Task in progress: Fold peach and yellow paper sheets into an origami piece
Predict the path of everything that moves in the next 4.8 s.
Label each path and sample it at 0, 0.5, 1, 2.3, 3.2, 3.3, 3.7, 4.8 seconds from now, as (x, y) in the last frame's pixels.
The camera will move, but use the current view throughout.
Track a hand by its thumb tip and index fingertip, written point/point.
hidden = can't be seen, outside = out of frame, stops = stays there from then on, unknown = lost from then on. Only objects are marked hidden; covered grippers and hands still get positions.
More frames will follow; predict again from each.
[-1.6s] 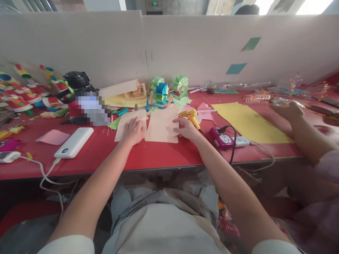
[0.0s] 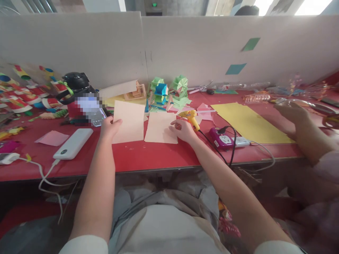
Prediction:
peach paper sheet: (128, 122) (139, 116) (160, 123) (163, 123) (165, 127) stops
peach paper sheet: (162, 127) (166, 128) (157, 136) stops
left hand: (122, 121)/(119, 120) (133, 115)/(131, 116) (153, 115)/(156, 116) (159, 117)/(153, 113) (155, 116)/(151, 113) (153, 115)/(149, 113) (154, 114)/(149, 113) (146, 110)/(143, 112)
right hand: (170, 127)/(171, 126) (173, 115)/(170, 123) (169, 124)/(163, 118) unknown

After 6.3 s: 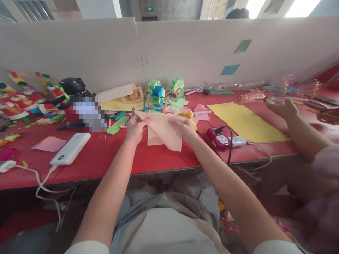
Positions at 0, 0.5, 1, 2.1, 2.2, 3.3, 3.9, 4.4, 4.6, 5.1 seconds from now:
peach paper sheet: (164, 128) (164, 128) (165, 129) (164, 129) (164, 129) (165, 128) (166, 126) (157, 131) (158, 140) (158, 144)
left hand: (152, 118)/(147, 115) (153, 119)/(148, 115) (152, 119)/(148, 115) (142, 111)/(141, 113) (141, 111)/(140, 112) (146, 113)/(145, 116) (154, 117)/(153, 118) (149, 116)/(148, 118) (157, 122)/(156, 123) (161, 134)/(160, 135)
right hand: (171, 120)/(169, 120) (172, 118)/(169, 120) (171, 119)/(169, 119) (170, 120)/(169, 121) (169, 120)/(169, 121) (171, 118)/(169, 118) (173, 117)/(171, 117) (165, 124)/(165, 125) (165, 123)/(163, 125) (169, 120)/(169, 126)

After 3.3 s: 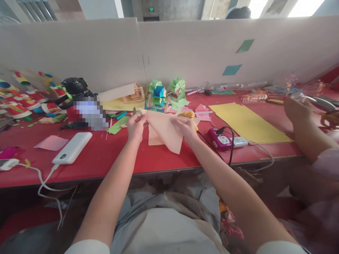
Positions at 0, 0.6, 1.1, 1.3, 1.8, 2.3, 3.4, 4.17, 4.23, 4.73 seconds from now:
peach paper sheet: (166, 128) (167, 126) (158, 131) (159, 140) (158, 144) (155, 140) (147, 137) (141, 141) (141, 141) (145, 139)
left hand: (148, 113)/(146, 116) (155, 117)/(154, 118) (150, 115)/(148, 118) (158, 122)/(157, 123) (162, 134)/(161, 135) (144, 135)/(142, 138) (139, 126)/(143, 128) (154, 127)/(156, 127) (156, 128)/(158, 128) (137, 132)/(136, 133)
right hand: (172, 118)/(170, 118) (174, 117)/(172, 117) (166, 124)/(166, 125) (166, 123)/(164, 125) (170, 120)/(170, 126) (169, 119)/(170, 125) (168, 129)/(168, 131) (166, 129)/(163, 131) (166, 129)/(163, 131) (170, 126)/(167, 129)

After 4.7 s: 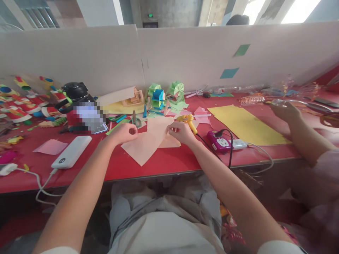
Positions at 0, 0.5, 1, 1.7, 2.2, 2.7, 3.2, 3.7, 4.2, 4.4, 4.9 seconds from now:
peach paper sheet: (144, 143) (145, 140) (148, 144) (145, 131) (162, 129) (161, 131) (161, 142) (152, 141) (159, 144) (159, 146) (161, 140)
left hand: (136, 135)/(135, 136) (123, 137)/(121, 138) (158, 130)/(160, 132) (140, 109)/(141, 112) (152, 118)/(154, 115) (154, 124)/(150, 117) (153, 126)/(154, 124) (148, 131)/(151, 132) (154, 133)/(155, 134) (158, 135)/(159, 136) (138, 132)/(137, 134)
right hand: (169, 129)/(166, 132) (172, 129)/(168, 131) (169, 132)/(165, 133) (162, 132)/(160, 128) (167, 128)/(165, 125) (174, 116)/(166, 123) (166, 131)/(166, 133) (170, 133)/(169, 135) (165, 133)/(164, 133) (165, 135)/(163, 136) (171, 131)/(169, 132)

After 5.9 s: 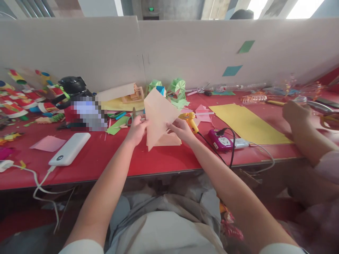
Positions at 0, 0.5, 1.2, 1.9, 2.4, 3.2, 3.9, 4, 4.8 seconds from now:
peach paper sheet: (158, 116) (162, 126) (166, 140) (163, 131) (163, 133) (163, 133) (163, 132) (162, 132) (163, 130)
left hand: (151, 120)/(148, 116) (150, 122)/(149, 118) (159, 139)/(160, 133) (161, 127)/(160, 124) (160, 125)/(157, 123) (161, 127)/(158, 122) (158, 122)/(156, 123) (158, 122)/(154, 124) (160, 124)/(158, 125)

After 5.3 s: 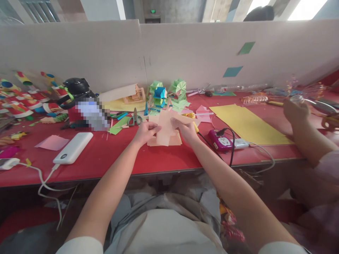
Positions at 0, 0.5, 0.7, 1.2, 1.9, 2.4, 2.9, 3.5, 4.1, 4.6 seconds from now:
peach paper sheet: (167, 124) (168, 122) (168, 121) (166, 122) (162, 133) (166, 141) (160, 139) (160, 142) (161, 140) (165, 143)
left hand: (164, 127)/(161, 129) (162, 127)/(159, 129) (160, 127)/(160, 128) (154, 125)/(154, 129) (149, 128)/(149, 129) (160, 133)/(160, 135) (151, 130)/(153, 131) (158, 132)/(159, 132) (154, 131)/(153, 131) (160, 131)/(160, 132)
right hand: (173, 119)/(173, 121) (176, 117)/(176, 119) (176, 117)/(177, 117) (177, 116)/(176, 116) (170, 123)/(166, 123) (165, 133)/(164, 135) (170, 132)/(167, 133) (168, 133)/(165, 134) (170, 130)/(167, 131) (164, 132)/(162, 133)

